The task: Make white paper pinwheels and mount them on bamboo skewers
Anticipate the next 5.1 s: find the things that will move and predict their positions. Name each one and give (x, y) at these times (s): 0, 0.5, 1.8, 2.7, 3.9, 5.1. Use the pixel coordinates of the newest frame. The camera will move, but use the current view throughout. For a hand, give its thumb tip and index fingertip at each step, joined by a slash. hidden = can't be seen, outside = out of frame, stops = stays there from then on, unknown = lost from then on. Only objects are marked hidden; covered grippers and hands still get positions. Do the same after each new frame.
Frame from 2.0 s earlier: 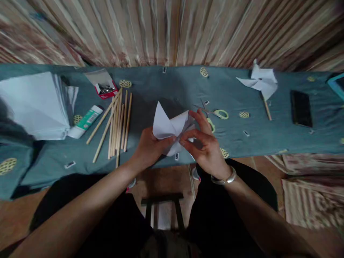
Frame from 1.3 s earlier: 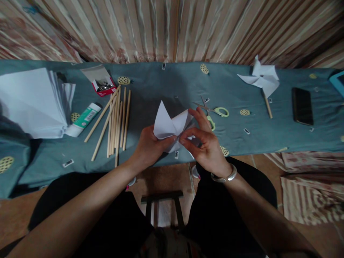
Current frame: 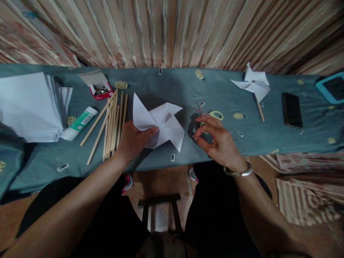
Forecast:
white paper pinwheel: (159, 125) (155, 123) (164, 128) (164, 129) (166, 129) (168, 132)
metal thumbtack: (193, 137) (188, 137) (168, 137) (169, 137) (169, 135) hidden
left hand: (158, 129)/(157, 123) (156, 127)/(154, 122) (167, 136)/(167, 128) (167, 137)/(166, 130) (169, 136)/(164, 123) (170, 138)/(165, 136)
right hand: (197, 136)/(196, 138) (190, 138)/(189, 137) (173, 138)/(171, 140) (173, 139)/(171, 140) (172, 136)/(189, 107) (171, 137)/(173, 138)

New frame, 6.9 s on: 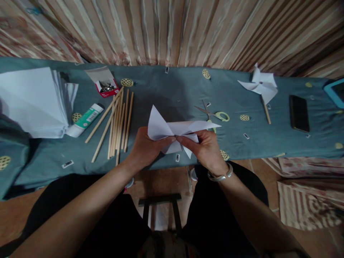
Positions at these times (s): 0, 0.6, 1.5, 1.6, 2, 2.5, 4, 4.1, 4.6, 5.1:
white paper pinwheel: (175, 133) (174, 133) (174, 136) (177, 135) (190, 137) (191, 144) (214, 160) (214, 160) (206, 166) (207, 167)
left hand: (177, 138)/(172, 137) (174, 139)/(171, 136) (174, 143)/(172, 138) (175, 145)/(174, 134) (131, 115)/(133, 106) (131, 112)/(134, 105) (185, 145)/(181, 143) (185, 146)/(181, 143) (187, 142)/(181, 138) (184, 140)/(183, 142)
right hand: (177, 138)/(177, 141) (176, 138)/(179, 142) (174, 141)/(174, 138) (178, 139)/(179, 137) (193, 139)/(193, 136) (194, 146)/(195, 148) (217, 160)/(206, 148) (218, 161)/(205, 149) (203, 165)/(199, 155) (204, 165)/(200, 156)

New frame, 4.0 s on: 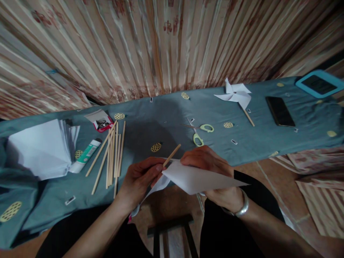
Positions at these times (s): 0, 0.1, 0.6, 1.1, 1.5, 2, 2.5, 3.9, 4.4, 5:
white paper pinwheel: (189, 177) (189, 177) (185, 183) (185, 184) (186, 185) (186, 188) (186, 185) (189, 182) stops
bamboo skewer: (160, 168) (160, 168) (154, 173) (155, 172) (155, 173) (155, 174) (159, 172) (161, 171) (160, 172) (156, 172)
left hand: (167, 166)/(168, 164) (168, 167)/(168, 163) (164, 165)/(164, 160) (163, 163)/(167, 163) (162, 163)/(168, 163) (165, 163)/(169, 164) (166, 168)/(171, 167) (164, 170)/(170, 166) (161, 172)/(169, 168) (153, 177)/(164, 169)
right hand: (190, 178)/(182, 167) (190, 178)/(183, 168) (182, 183)/(178, 174) (182, 183)/(178, 175) (184, 184)/(178, 176) (186, 184)/(178, 175) (189, 183)/(180, 172) (189, 180)/(184, 167) (189, 178)/(185, 168) (189, 175)/(184, 169)

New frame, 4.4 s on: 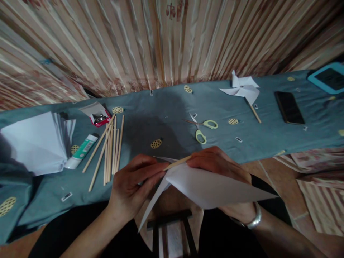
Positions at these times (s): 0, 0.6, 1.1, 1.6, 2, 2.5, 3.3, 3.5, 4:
white paper pinwheel: (192, 183) (191, 185) (188, 181) (186, 175) (184, 169) (180, 162) (181, 148) (181, 148) (182, 167)
bamboo skewer: (160, 171) (156, 171) (155, 173) (153, 176) (149, 175) (149, 171) (152, 163) stops
left hand: (161, 171)/(170, 166) (153, 176)/(164, 168) (154, 181)/(165, 170) (151, 184)/(162, 169) (153, 175)/(166, 168) (156, 168)/(164, 164) (158, 166)/(161, 158) (154, 164)/(159, 157) (152, 165)/(159, 161)
right hand: (192, 179)/(188, 167) (192, 175)/(186, 169) (194, 173)/(189, 169) (186, 172)/(189, 167) (184, 166)/(184, 164) (177, 159)/(178, 156) (181, 149)/(185, 148) (182, 150)/(185, 148) (191, 162)/(183, 160)

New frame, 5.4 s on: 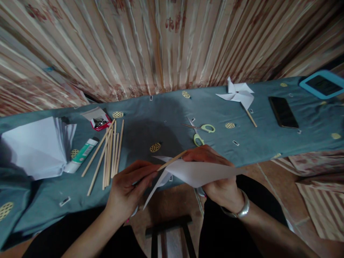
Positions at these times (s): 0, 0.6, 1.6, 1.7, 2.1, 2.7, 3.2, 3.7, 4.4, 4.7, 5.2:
bamboo skewer: (155, 171) (155, 171) (156, 172) (156, 172) (155, 172) (156, 172) (155, 173) (153, 175) (151, 175) stops
left hand: (153, 172)/(163, 170) (154, 173)/(163, 170) (153, 172)/(163, 170) (154, 172)/(163, 171) (153, 173)/(163, 171) (154, 174)/(164, 171) (153, 174)/(163, 172) (146, 178)/(157, 172) (148, 179)/(160, 173) (146, 179)/(158, 174) (146, 179)/(157, 174)
right hand: (193, 166)/(184, 164) (193, 166)/(186, 163) (194, 166)/(185, 163) (195, 166)/(186, 163) (192, 171)/(185, 165) (195, 168)/(186, 164) (194, 169)/(188, 164) (195, 171)/(186, 168) (191, 170)/(177, 158) (187, 172)/(175, 157) (185, 170)/(177, 167)

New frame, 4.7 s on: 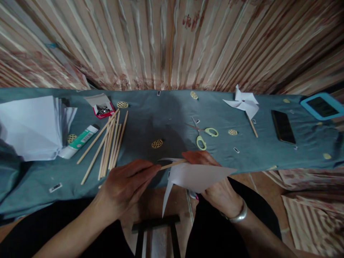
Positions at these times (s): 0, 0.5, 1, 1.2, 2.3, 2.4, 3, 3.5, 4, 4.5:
white paper pinwheel: (188, 176) (188, 176) (187, 177) (187, 177) (185, 172) (183, 172) (171, 145) (160, 115) (157, 108) (167, 101)
bamboo skewer: (152, 171) (151, 171) (150, 174) (149, 176) (149, 170) (148, 169) (143, 154) (146, 154) (152, 146) (161, 138)
metal thumbtack: hidden hidden hidden hidden hidden hidden hidden (160, 115) (157, 108) (167, 101)
left hand: (148, 173)/(161, 171) (148, 174)/(159, 170) (149, 179)/(159, 173) (148, 181)/(160, 174) (147, 171)/(156, 168) (146, 170)/(156, 167) (146, 156)/(150, 153) (156, 147)/(153, 145) (157, 140)/(154, 134) (162, 146)/(162, 141)
right hand: (190, 172)/(179, 155) (189, 169)/(180, 166) (189, 170)/(182, 175) (188, 171)/(180, 173) (186, 168)/(177, 149) (185, 168)/(178, 145) (188, 154)/(204, 125) (177, 151)/(173, 145) (144, 170)/(145, 173) (153, 162)/(151, 164)

